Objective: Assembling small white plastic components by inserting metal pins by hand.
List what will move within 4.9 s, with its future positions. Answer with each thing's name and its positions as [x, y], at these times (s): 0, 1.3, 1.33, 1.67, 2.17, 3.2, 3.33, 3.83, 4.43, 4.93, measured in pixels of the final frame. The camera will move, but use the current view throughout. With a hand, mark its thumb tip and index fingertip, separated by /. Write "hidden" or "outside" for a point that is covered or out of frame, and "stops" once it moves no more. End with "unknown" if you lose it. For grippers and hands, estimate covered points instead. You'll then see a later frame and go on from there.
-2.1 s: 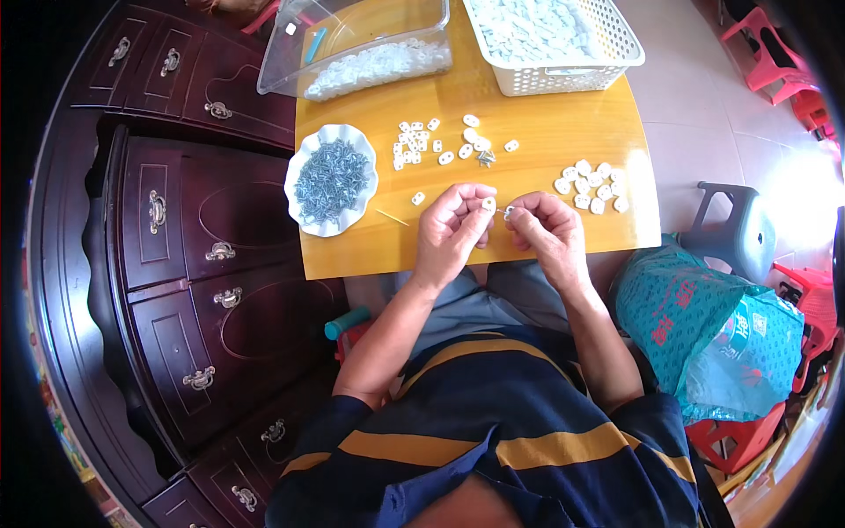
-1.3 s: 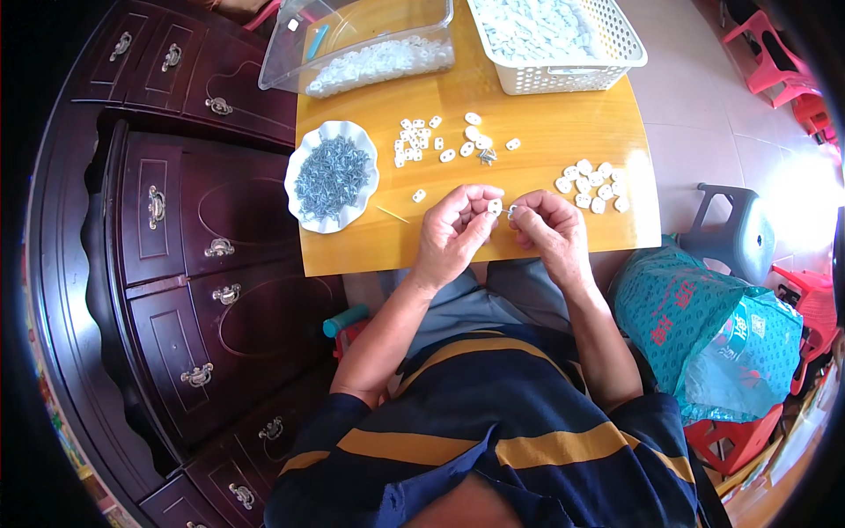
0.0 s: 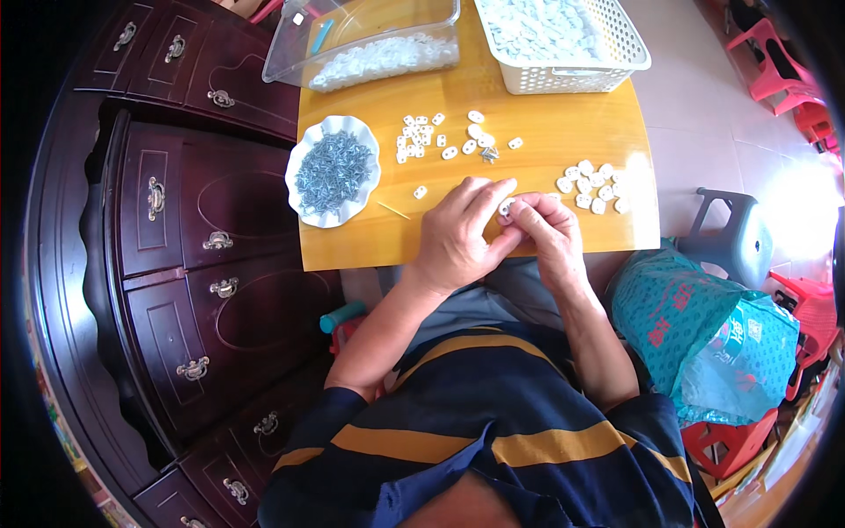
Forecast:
white oval plastic cap: [507, 207] [551, 189] [552, 189] [553, 199] stops
left hand: [517, 223]/[511, 181] [488, 221]/[489, 200] [486, 220]/[487, 202] [485, 217]/[485, 211] [468, 211]/[462, 209] [460, 205]/[459, 205] [474, 214]/[473, 214] [480, 210]/[482, 208] [476, 207]/[476, 196] [478, 207]/[477, 193]
right hand: [519, 203]/[508, 209] [561, 183]/[550, 195] [563, 183]/[553, 195] [565, 187]/[564, 196] [569, 185]/[571, 188] [502, 213]/[499, 215] [497, 224]/[496, 226] [503, 211]/[494, 207] [496, 216]/[503, 207] [494, 220]/[503, 213]

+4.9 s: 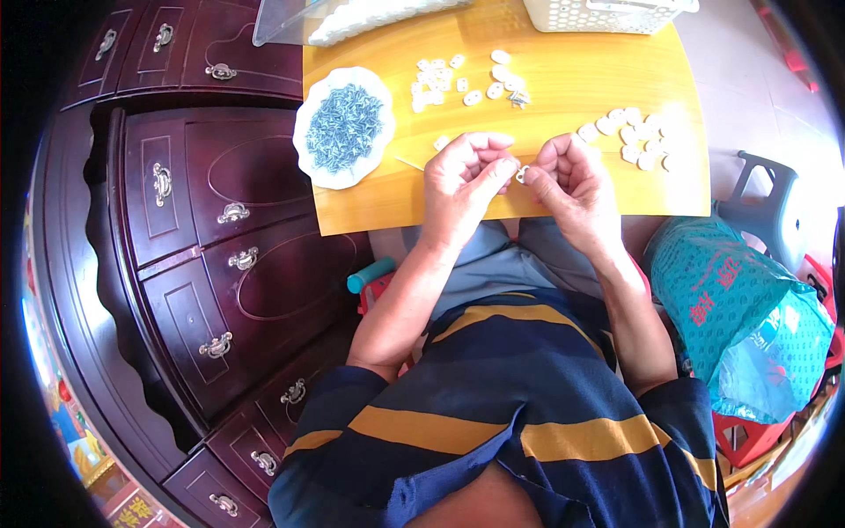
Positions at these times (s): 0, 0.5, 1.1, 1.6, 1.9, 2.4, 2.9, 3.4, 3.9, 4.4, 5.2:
small white two-hole plastic insert: [523, 174] [523, 174] [521, 171] [521, 174] [518, 179] [516, 184] [516, 187] [516, 190] hidden hidden hidden
white oval plastic cap: [473, 98] [473, 98] [474, 98] [466, 102] [492, 153] [503, 168] [504, 172] [510, 180] [513, 177] [515, 173] [525, 179]
left hand: [508, 159]/[506, 143] [509, 161]/[509, 142] [474, 100]/[468, 95] [475, 119]/[471, 114] [489, 156]/[492, 144] [501, 173]/[505, 154] [504, 182]/[507, 157] [511, 189]/[513, 171] [515, 185]/[517, 170] [521, 186]/[521, 159] [536, 190]/[530, 163]

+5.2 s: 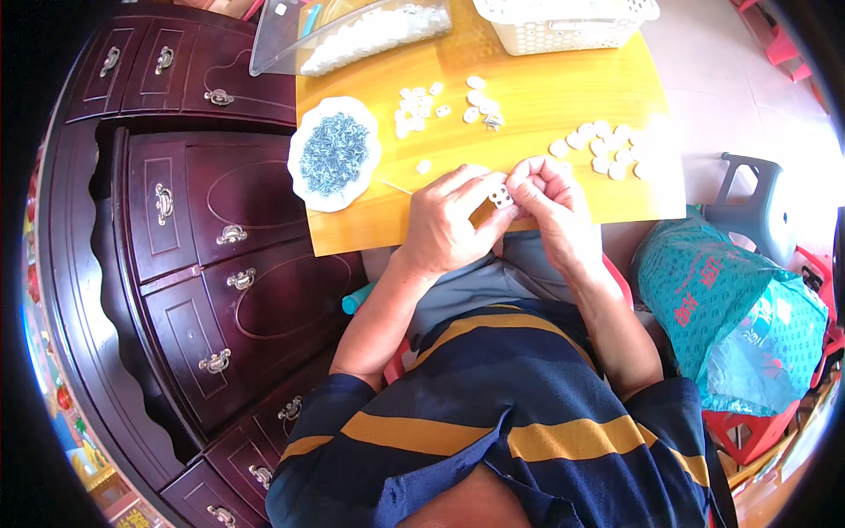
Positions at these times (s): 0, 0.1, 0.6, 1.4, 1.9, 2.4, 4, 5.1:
white oval plastic cap: [500, 197] [501, 196] [503, 198] [505, 190] [545, 167] [543, 148] stops
small white two-hole plastic insert: [444, 111] [444, 111] [444, 111] [444, 111] [444, 111] hidden hidden [523, 172]
left hand: [512, 206]/[504, 182] [512, 206]/[504, 182] [511, 198]/[508, 186] [512, 195]/[512, 176] [484, 177]/[482, 145] [451, 132]/[446, 111] [486, 155]/[488, 138] [497, 237]/[497, 235]
right hand: [516, 178]/[516, 181] [515, 179]/[516, 181] [514, 183]/[517, 184] [517, 181]/[519, 179] [554, 163]/[558, 160] [582, 151]/[584, 148] unknown

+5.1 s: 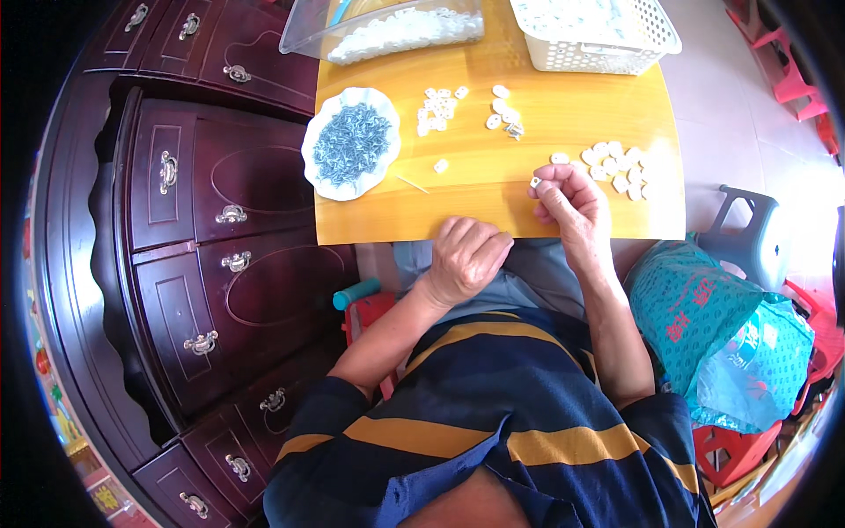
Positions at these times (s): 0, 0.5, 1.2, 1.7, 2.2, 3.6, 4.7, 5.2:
small white two-hole plastic insert: [536, 182] [519, 196] [512, 205] [511, 207] [514, 201] [528, 182] [540, 183] [540, 182]
small metal pin: hidden [491, 193] [507, 200] hidden hidden hidden [534, 182] [532, 183]
left hand: [505, 243]/[506, 240] [482, 189]/[485, 191] [501, 190]/[503, 195] [501, 196]/[501, 196] [504, 194]/[504, 195] [520, 191]/[520, 188] [492, 128]/[488, 119] [490, 124]/[477, 124]
right hand: [543, 183]/[537, 175] [524, 196]/[516, 187] [516, 204]/[521, 193] [515, 206]/[524, 200] [517, 201]/[527, 199] [535, 189]/[523, 180] [548, 179]/[543, 187] [548, 180]/[542, 188]

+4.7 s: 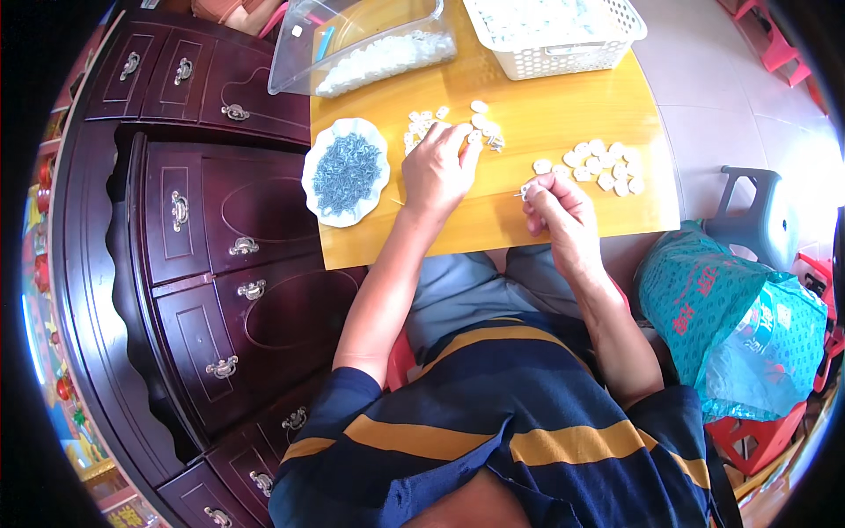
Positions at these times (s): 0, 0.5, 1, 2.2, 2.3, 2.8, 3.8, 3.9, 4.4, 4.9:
white oval plastic cap: [474, 136] [473, 138] hidden [507, 197] [508, 198] [516, 194] [518, 198] [519, 197] [553, 183] [555, 189]
left hand: [475, 143]/[470, 135] [473, 139]/[461, 141] [484, 183]/[482, 169] [508, 204]/[507, 187] [508, 205]/[507, 189] [524, 211]/[516, 163] [526, 202]/[524, 177] [527, 204]/[525, 175] [493, 177]/[490, 150] [490, 170]/[487, 157]
right hand: [531, 187]/[527, 195] [531, 188]/[526, 196] [533, 186]/[528, 195] [523, 194]/[515, 201] [519, 196]/[512, 202] [525, 192]/[517, 194] [531, 188]/[514, 197] [531, 187]/[514, 198] [562, 175]/[567, 180] [570, 173]/[577, 176]

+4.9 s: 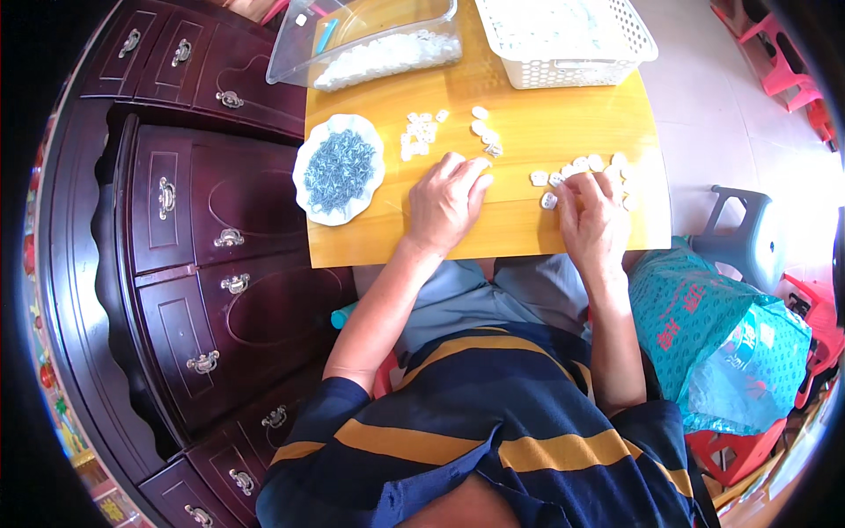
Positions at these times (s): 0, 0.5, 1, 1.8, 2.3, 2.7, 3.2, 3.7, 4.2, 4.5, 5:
small white two-hole plastic insert: [424, 190] [424, 190] [424, 190] [424, 190] [424, 190] [424, 190] [424, 190] [424, 190] [442, 200] [453, 206] [472, 218]
small metal pin: hidden hidden hidden hidden [477, 207] [478, 209] [476, 213] [481, 206] [486, 199] stops
left hand: [485, 178]/[484, 164] [477, 166]/[474, 166] [482, 192]/[475, 189] [471, 202]/[467, 203] [467, 204]/[463, 207] [470, 209]/[469, 210] [469, 212]/[463, 213] [462, 210]/[463, 218] [443, 216]/[438, 214] [451, 228]/[446, 223] [447, 234]/[442, 230]
right hand: [566, 186]/[573, 190] [553, 186]/[558, 187] [495, 189]/[489, 198] [487, 210]/[492, 213] [480, 212]/[483, 212] [481, 213]/[483, 212] [486, 206]/[484, 215] [498, 207]/[501, 203] [504, 196]/[506, 191] [509, 209]/[508, 200] [483, 224]/[484, 209]

